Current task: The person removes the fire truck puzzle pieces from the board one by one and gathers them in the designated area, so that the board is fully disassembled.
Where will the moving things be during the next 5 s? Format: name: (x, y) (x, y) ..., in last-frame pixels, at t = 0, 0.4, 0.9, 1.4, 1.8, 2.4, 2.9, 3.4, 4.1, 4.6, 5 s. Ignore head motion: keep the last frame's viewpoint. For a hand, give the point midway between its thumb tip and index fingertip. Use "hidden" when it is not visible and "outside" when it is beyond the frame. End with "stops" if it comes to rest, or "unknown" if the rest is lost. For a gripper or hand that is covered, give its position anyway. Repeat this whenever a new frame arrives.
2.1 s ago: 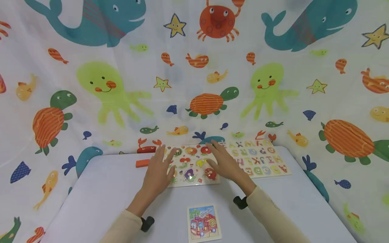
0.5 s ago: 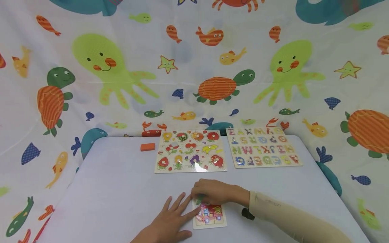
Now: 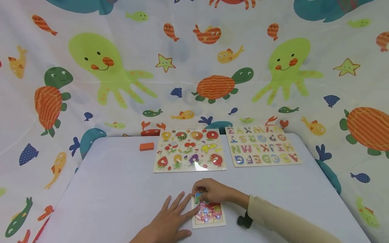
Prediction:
green tree corner puzzle piece: (198, 198) (200, 197) (200, 195) (199, 197) (198, 198) (199, 196) (198, 197) (222, 184) hidden hidden hidden
right hand: (193, 199) (193, 198) (193, 196) (194, 197) (192, 199) (194, 197) (193, 196) (219, 185) (208, 190) (202, 202) (200, 202)

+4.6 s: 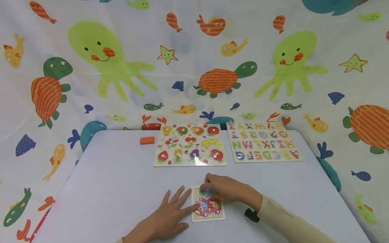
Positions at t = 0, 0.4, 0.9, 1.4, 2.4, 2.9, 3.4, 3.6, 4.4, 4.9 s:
blue and green ladder puzzle piece: (206, 193) (206, 193) (205, 192) (205, 192) (205, 191) (204, 191) (204, 190) (205, 190) (206, 187) (208, 182)
right hand: (202, 198) (200, 197) (201, 196) (201, 195) (200, 195) (199, 194) (200, 194) (200, 194) (200, 191) (202, 185)

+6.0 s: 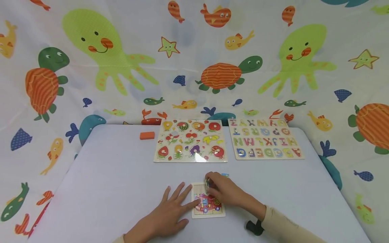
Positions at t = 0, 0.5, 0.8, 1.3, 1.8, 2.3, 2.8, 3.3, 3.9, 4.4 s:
blue and green ladder puzzle piece: (208, 184) (238, 172) (239, 175) stops
blue sky corner puzzle piece: hidden (214, 189) (214, 189) (214, 189) (215, 189) (220, 188) (251, 175) stops
right hand: (202, 186) (233, 174) (236, 179) (220, 187) (209, 191) (216, 190) (248, 176) (244, 176) (197, 198) (197, 202)

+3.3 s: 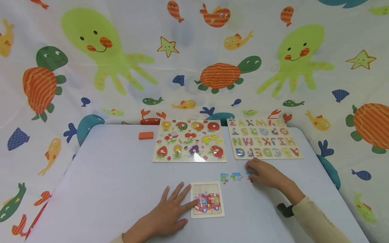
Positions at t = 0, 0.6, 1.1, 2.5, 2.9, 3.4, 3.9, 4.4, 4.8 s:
truck windshield puzzle piece: (198, 198) (198, 198) (198, 198) (226, 189) (226, 189) hidden hidden hidden hidden
right hand: (243, 175) (196, 198) (196, 201) (224, 190) (224, 190) (211, 194) (201, 200) stops

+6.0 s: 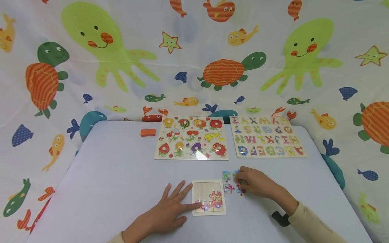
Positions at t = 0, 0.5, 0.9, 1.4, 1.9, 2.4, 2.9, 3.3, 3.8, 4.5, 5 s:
yellow hose reel puzzle piece: (218, 198) (218, 198) (217, 197) (217, 197) (256, 187) stops
truck bumper corner puzzle piece: (200, 209) (200, 209) (200, 209) (200, 209) (200, 209) (200, 209) (200, 209) (200, 209) (201, 206) (200, 205) (202, 201)
right hand: (234, 188) (212, 195) (210, 198) (213, 198) (251, 191) (248, 188) (223, 191) (197, 205) (197, 206) (197, 205) (201, 198)

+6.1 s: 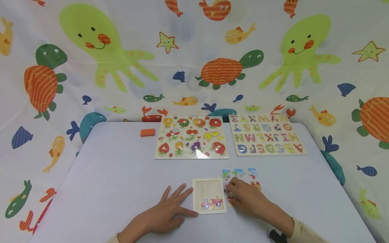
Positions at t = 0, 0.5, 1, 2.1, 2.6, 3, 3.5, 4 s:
truck front wheel puzzle piece: (208, 205) (208, 206) (209, 205) (242, 200) hidden hidden hidden hidden
right hand: (223, 199) (204, 208) (204, 207) (238, 202) (222, 199) (213, 205) (212, 204) (219, 209)

